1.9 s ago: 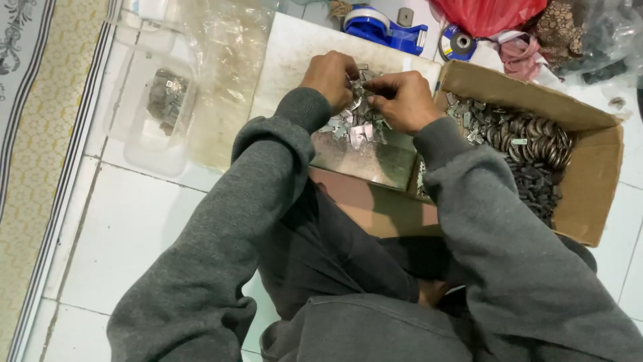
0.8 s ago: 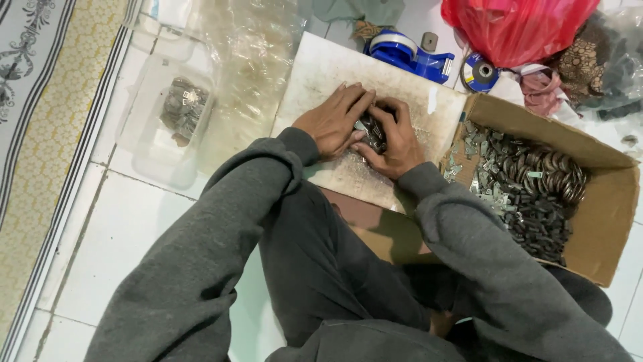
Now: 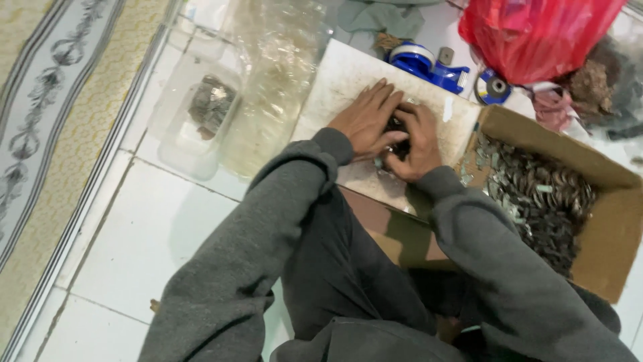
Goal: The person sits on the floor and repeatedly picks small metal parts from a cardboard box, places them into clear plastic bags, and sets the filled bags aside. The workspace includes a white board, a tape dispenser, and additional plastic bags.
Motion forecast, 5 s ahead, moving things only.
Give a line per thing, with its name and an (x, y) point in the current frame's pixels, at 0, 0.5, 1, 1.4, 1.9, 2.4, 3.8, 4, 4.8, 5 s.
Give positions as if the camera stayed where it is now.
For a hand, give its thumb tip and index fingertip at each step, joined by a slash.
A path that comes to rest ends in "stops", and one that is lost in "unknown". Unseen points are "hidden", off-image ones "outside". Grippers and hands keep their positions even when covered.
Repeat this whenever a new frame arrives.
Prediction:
clear plastic bag: hidden (261, 84) (257, 79) (255, 88) (300, 99) (389, 164) (450, 171) (468, 168) (553, 186) (511, 218)
bunch of small silver metal plates: (394, 146) (402, 129) stops
left hand: (406, 140)/(402, 93) (298, 110)/(290, 106) (285, 117)/(264, 96) (278, 97)/(269, 87) (272, 67)/(273, 53) (331, 115)/(339, 110) (380, 126)/(373, 153) (390, 126)/(394, 151) (503, 199)/(472, 171) (502, 198)/(461, 168)
right hand: (381, 147)/(391, 114) (323, 101)/(317, 98) (289, 81)/(290, 62) (272, 85)/(280, 48) (329, 104)/(325, 80) (413, 179)/(417, 166) (519, 168)/(507, 166) (543, 169)/(532, 169) (601, 219)/(609, 210) (533, 276)/(525, 274)

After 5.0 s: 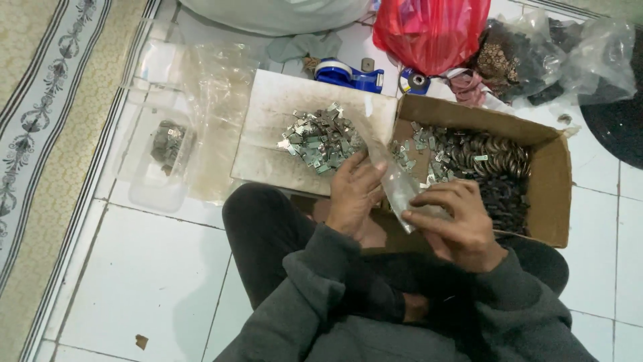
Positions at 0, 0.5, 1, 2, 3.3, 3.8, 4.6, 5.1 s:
clear plastic bag: (390, 176) (398, 176) (408, 184) (381, 154) (298, 130) (272, 137) stops
bunch of small silver metal plates: (321, 137) (321, 137) (321, 137) (321, 137) (321, 137) (324, 134) (339, 137) (363, 103)
left hand: (386, 163)/(366, 149) (417, 204)/(364, 158) (416, 210)/(400, 174) (372, 157)/(372, 146) (308, 127)/(307, 123) (289, 125)/(294, 117) (309, 130)/(315, 120) (321, 132)/(323, 118)
right hand: (417, 219)/(409, 218) (422, 198)/(427, 195) (420, 190)/(430, 183) (404, 152)/(411, 139) (315, 124)/(308, 113) (320, 137)/(322, 105) (333, 110)/(335, 115) (372, 70)/(362, 93)

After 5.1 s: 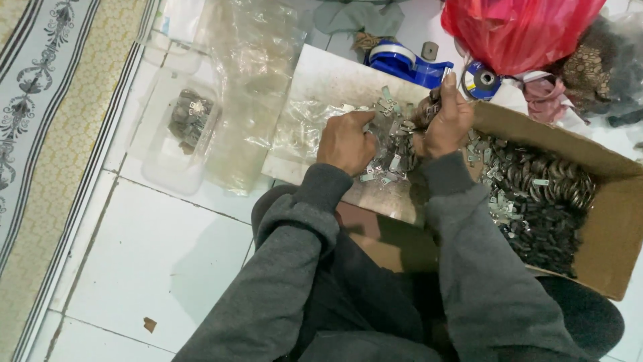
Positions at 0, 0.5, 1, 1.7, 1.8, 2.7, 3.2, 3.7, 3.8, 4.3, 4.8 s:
clear plastic bag: (311, 131) (308, 139) (307, 139) (307, 137) (309, 135) (309, 132) (362, 97) (345, 54) (340, 55) (326, 58) (339, 68)
bunch of small silver metal plates: (430, 111) (401, 126) (399, 130) (377, 147) stops
left hand: (368, 133)/(372, 116) (375, 136)/(376, 114) (377, 139)/(376, 114) (371, 139)/(374, 113) (368, 133)/(374, 108) (350, 127)/(357, 104) (335, 94)/(351, 74) (310, 52)/(310, 38) (330, 50)/(305, 53) (308, 50)/(299, 57) (308, 70)/(317, 68)
right hand: (455, 74)/(434, 100) (424, 97)/(411, 112) (412, 114)/(406, 120) (441, 112)/(412, 77) (405, 100)/(410, 77) (388, 122)/(384, 105) (383, 83)/(379, 77) (366, 32)/(369, 24) (357, 40)/(360, 27) (339, 72)/(345, 41) (370, 122)/(365, 96)

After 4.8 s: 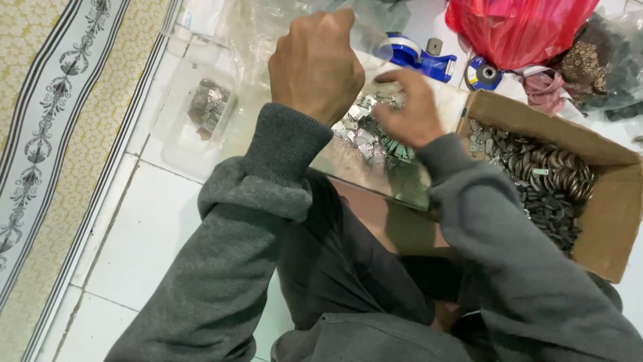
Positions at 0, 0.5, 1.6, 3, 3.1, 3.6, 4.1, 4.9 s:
clear plastic bag: (357, 48) (351, 55) (352, 104) (353, 110) stops
bunch of small silver metal plates: (374, 129) (388, 123) hidden (434, 120) (438, 120) (456, 115) (435, 119) (381, 92)
left hand: (329, 50)/(336, 48) (331, 65)/(346, 39) (402, 106)/(414, 73) (409, 142)/(419, 111) (409, 141)/(418, 111) (415, 139)/(417, 104) (415, 139)/(415, 105) (414, 137)/(412, 105)
right hand: (381, 105)/(377, 81) (336, 126)/(336, 114) (378, 126)/(389, 115) (447, 85)/(436, 87) (455, 81)/(443, 90) (486, 69)/(472, 87) (444, 95)/(440, 86) (449, 121)/(451, 77)

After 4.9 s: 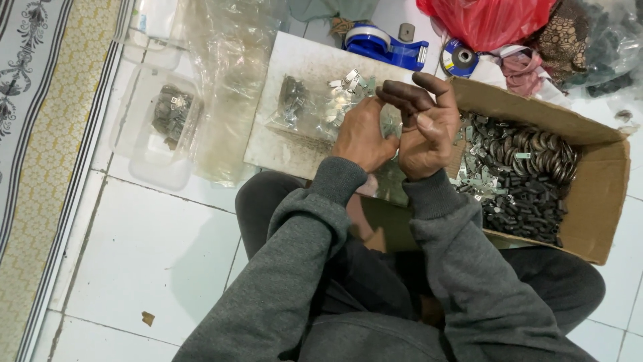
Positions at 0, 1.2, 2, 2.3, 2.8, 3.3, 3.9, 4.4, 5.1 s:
clear plastic bag: (321, 111) (332, 89) (320, 107) stops
bunch of small silver metal plates: (352, 90) (371, 131) (382, 123) (413, 110) (426, 104) (423, 104) (410, 107) (408, 110) (347, 88)
left hand: (390, 136)/(386, 101) (332, 92)/(335, 53) (358, 112)/(366, 79) (369, 120)/(376, 84) (384, 129)/(387, 95) (390, 131)/(391, 96) stops
right hand: (418, 121)/(418, 73) (343, 145)/(405, 103) (360, 104)/(369, 108) (405, 84)/(402, 102) (441, 66)/(434, 85) (445, 54)/(433, 77) (412, 81)/(420, 96) (413, 86)/(417, 97) (415, 96)/(421, 78)

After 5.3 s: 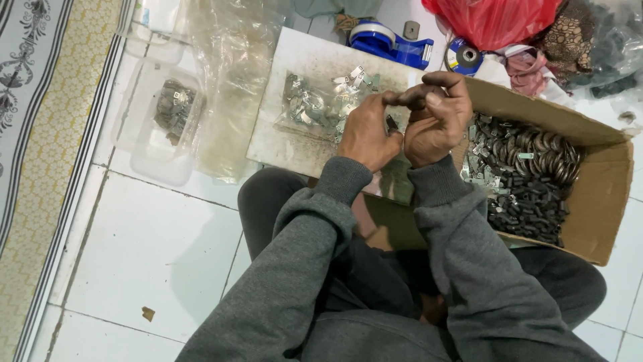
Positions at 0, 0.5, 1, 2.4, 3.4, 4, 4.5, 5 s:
clear plastic bag: (325, 109) (338, 82) (275, 44) (330, 107) stops
bunch of small silver metal plates: (352, 85) (352, 85) (353, 113) hidden (416, 99) (425, 98) (445, 96) (424, 105)
left hand: (394, 132)/(393, 97) (346, 77)/(347, 40) (284, 40)/outside (393, 131)/(399, 91) (385, 133)/(390, 95) (387, 134)/(393, 95) (399, 132)/(396, 90) (398, 132)/(396, 93)
right hand: (428, 97)/(429, 77) (397, 93)/(413, 78) (351, 137)/(375, 87) (369, 109)/(383, 102) (426, 74)/(414, 92) (435, 71)/(422, 89) (467, 49)/(454, 79) (451, 72)/(436, 87)

